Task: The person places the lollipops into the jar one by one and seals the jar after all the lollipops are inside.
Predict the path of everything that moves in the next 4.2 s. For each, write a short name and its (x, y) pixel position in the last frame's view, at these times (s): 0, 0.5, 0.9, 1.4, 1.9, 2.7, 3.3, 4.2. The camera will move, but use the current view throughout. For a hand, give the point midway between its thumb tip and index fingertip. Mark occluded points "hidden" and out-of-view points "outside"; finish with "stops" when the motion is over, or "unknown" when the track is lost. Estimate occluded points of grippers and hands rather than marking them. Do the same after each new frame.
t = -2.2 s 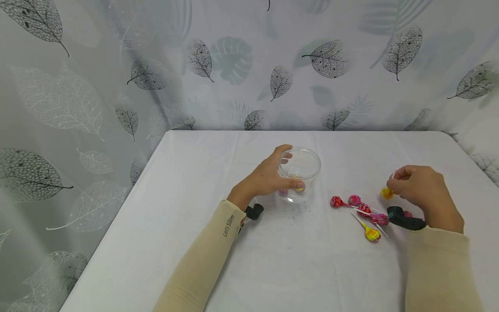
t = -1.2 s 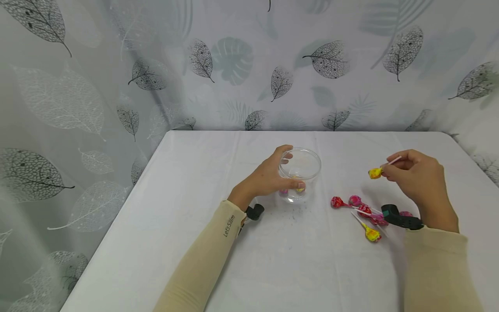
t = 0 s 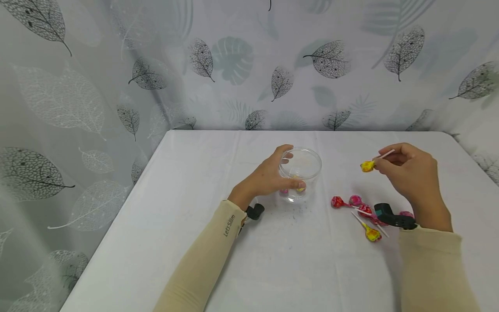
yellow lollipop: (367, 166) (364, 164) (360, 162) (355, 161) (347, 160) (333, 161) (325, 162) (314, 167)
right hand: (382, 155) (377, 153) (374, 151) (368, 150) (360, 150) (345, 152) (337, 154) (325, 160)

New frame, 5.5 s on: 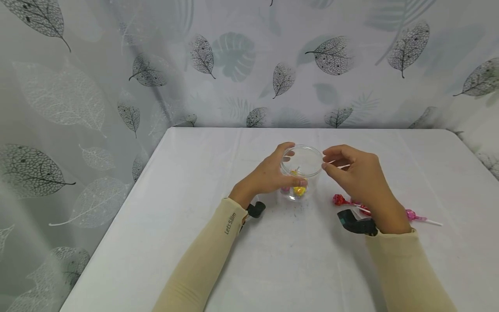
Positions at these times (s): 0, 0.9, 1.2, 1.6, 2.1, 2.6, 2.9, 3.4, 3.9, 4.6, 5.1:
red lollipop: (338, 199) (338, 200) (338, 199) (338, 196) (338, 191) (339, 191) (338, 184) (337, 171) (335, 164) (334, 158) (332, 153)
right hand: (327, 159) (344, 203) (346, 203) (346, 201) (344, 192) (345, 190) (346, 185) (345, 173) (346, 164) (345, 155) (344, 151)

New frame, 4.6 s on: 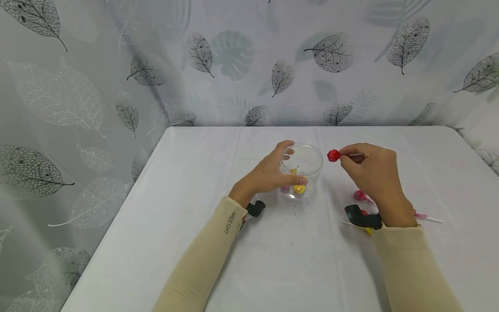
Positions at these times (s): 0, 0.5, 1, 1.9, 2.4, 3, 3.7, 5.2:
red lollipop: (334, 156) (331, 151) (328, 150) (321, 152) (315, 155) (309, 168) (304, 186) (304, 186)
magenta lollipop: (359, 195) (359, 195) (359, 195) (359, 195) (359, 195) (359, 195) (359, 195) (359, 177)
right hand: (344, 153) (343, 149) (342, 148) (335, 149) (327, 152) (318, 162) (349, 170) (368, 178)

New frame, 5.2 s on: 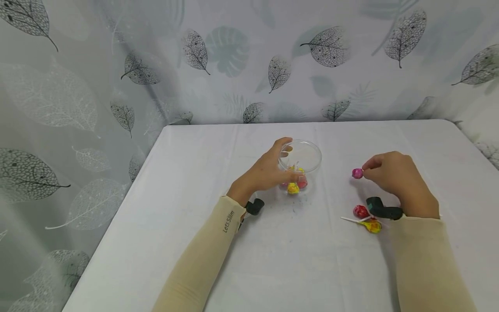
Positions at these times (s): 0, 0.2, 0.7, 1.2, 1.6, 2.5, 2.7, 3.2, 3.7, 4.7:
magenta lollipop: (357, 173) (357, 170) (355, 161) (353, 153) (349, 149) (343, 147) (342, 146) (337, 146) (332, 148) (324, 150)
right hand: (366, 174) (365, 169) (366, 158) (364, 150) (361, 146) (357, 143) (355, 142) (351, 141) (346, 143) (339, 146)

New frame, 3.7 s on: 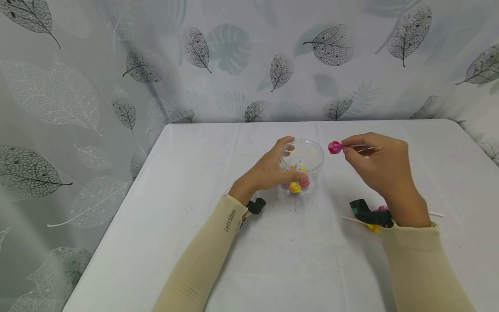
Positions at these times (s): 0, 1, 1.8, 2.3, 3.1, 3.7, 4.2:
magenta lollipop: (334, 147) (327, 149) (319, 153) (312, 157) (307, 163) (307, 165) (309, 186)
right hand: (349, 143) (342, 145) (331, 148) (324, 154) (316, 160) (316, 161) (314, 157)

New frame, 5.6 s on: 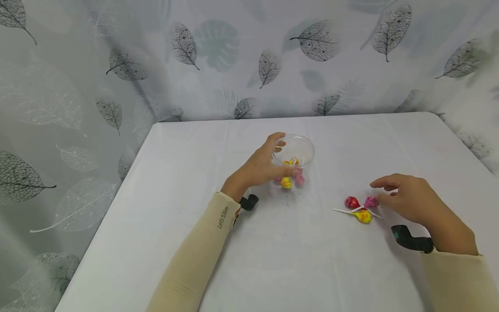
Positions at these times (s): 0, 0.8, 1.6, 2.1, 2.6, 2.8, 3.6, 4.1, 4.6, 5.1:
pink patterned lollipop: (371, 202) (367, 202) (356, 178) (343, 168) (333, 166) (330, 163) (323, 157) (318, 154) (311, 153) (305, 155)
right hand: (377, 192) (364, 204) (357, 180) (349, 169) (341, 160) (341, 159) (335, 150) (329, 147) (323, 148) (317, 151)

